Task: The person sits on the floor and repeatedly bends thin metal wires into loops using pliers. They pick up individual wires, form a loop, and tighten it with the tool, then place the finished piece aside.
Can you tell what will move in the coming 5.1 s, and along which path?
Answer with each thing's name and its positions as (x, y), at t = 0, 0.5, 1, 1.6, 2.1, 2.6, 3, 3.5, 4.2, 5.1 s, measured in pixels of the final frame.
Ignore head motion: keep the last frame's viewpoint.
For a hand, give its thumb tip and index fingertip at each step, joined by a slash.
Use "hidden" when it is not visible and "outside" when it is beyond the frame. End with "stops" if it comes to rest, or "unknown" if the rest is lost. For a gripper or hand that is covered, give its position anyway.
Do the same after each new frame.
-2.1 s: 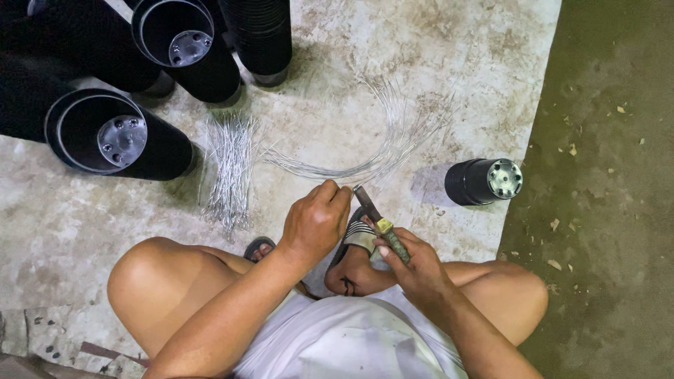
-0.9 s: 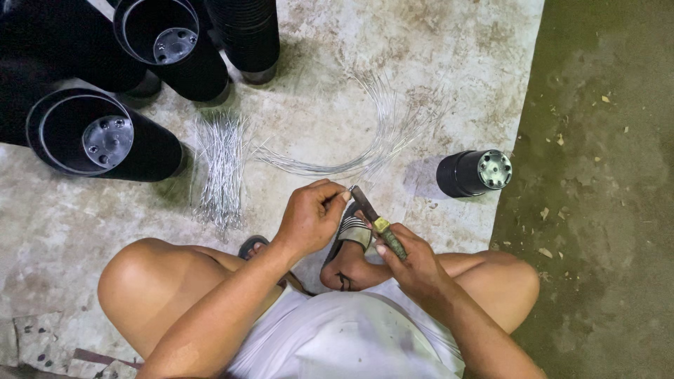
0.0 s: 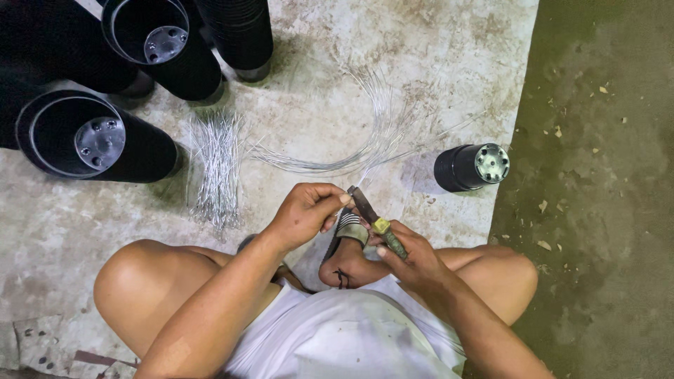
pliers with yellow and pink handles: (376, 222) (376, 223) (379, 223) (377, 224) (376, 226) (375, 226) (377, 225) (479, 159) (498, 166) (498, 166)
thin metal wire: (388, 159) (397, 156) (397, 150) (398, 149) (401, 146) (397, 143) (386, 148) (395, 165) (405, 184) (420, 174)
left hand: (347, 198)/(352, 207) (346, 199)/(355, 206) (346, 198)/(355, 206) (344, 199)/(353, 208) (344, 201)/(354, 211) (343, 200)/(352, 210) (343, 199)/(354, 207) (353, 204)/(358, 203) (366, 212)/(369, 218) (363, 213)/(367, 224)
right hand: (379, 250)/(370, 242) (379, 249)/(373, 243) (377, 251)/(367, 241) (376, 250)/(372, 244) (373, 253)/(366, 248) (374, 252)/(370, 248) (376, 251)/(369, 244) (462, 178)/(475, 179) (419, 185)/(412, 179) (387, 194)/(379, 198)

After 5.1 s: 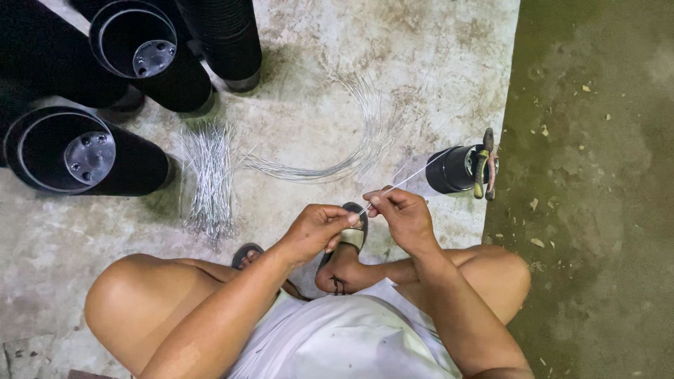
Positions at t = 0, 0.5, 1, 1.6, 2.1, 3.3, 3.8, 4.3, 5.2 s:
thin metal wire: (409, 177) (403, 170) (364, 163) (302, 179) hidden hidden hidden hidden hidden
thin metal wire: hidden hidden hidden hidden hidden hidden hidden (351, 183) (355, 221)
left hand: (354, 218)/(359, 228) (353, 216)/(353, 222) (339, 208)/(341, 213) (336, 208)/(320, 179) (333, 214)/(323, 182) (321, 196)/(321, 180) (326, 200)/(326, 184) (328, 201)/(329, 187) (294, 196)/(297, 199)
right hand: (377, 198)/(369, 202) (375, 190)/(374, 196) (368, 174)/(364, 176) (309, 194)/(303, 193) (272, 225)/(272, 215) (344, 178)/(344, 183) (348, 189)/(356, 185) (351, 176)/(351, 179) (386, 226)/(381, 226)

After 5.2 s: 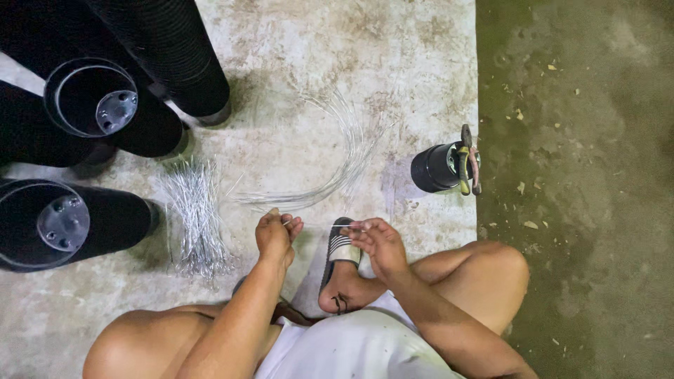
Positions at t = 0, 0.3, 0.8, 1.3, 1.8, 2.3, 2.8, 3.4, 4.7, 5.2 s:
thin metal wire: (339, 225) (350, 232) (347, 251) (338, 267) (346, 286) (342, 308) (323, 299) (323, 282) (299, 263) (303, 235)
left hand: (276, 211)/(280, 213) (264, 205)/(263, 200) (269, 201)/(272, 194) (261, 210)/(266, 201) (276, 199)/(284, 191) (288, 199)/(298, 192) (268, 196)/(273, 190) (302, 208)/(302, 199) (269, 191)/(280, 186) (228, 203)/(238, 196)
right hand: (370, 226)/(365, 226) (418, 214)/(418, 205) (406, 214)/(398, 209) (365, 245)/(359, 248) (396, 221)/(389, 207) (348, 232)/(338, 220) (326, 283)/(312, 276) (330, 205)/(330, 185) (300, 241)/(297, 240) (361, 242)/(359, 238)

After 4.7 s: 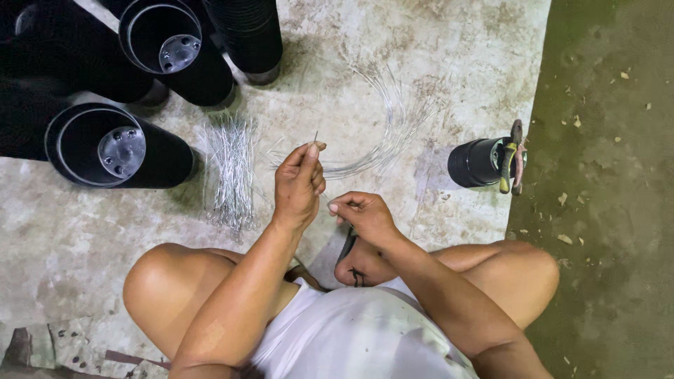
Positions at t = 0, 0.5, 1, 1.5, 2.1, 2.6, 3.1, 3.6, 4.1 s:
thin metal wire: (329, 226) (341, 194) (349, 194) (345, 184) (334, 173) (318, 165) (341, 151) (359, 179) (360, 181)
left hand: (313, 150)/(323, 147) (277, 150)/(287, 145) (268, 154)/(280, 150) (305, 156)/(297, 139) (378, 202)/(375, 196) (372, 199)/(373, 198) (375, 202)/(371, 205) (379, 211)/(373, 217) (380, 217)/(379, 218)
right hand: (333, 206)/(330, 206) (396, 213)/(395, 208) (413, 211)/(416, 207) (402, 199)/(401, 199) (383, 203)/(380, 203) (382, 204)/(379, 205) (381, 209)/(378, 205) (396, 217)/(392, 209) (391, 217)/(389, 218)

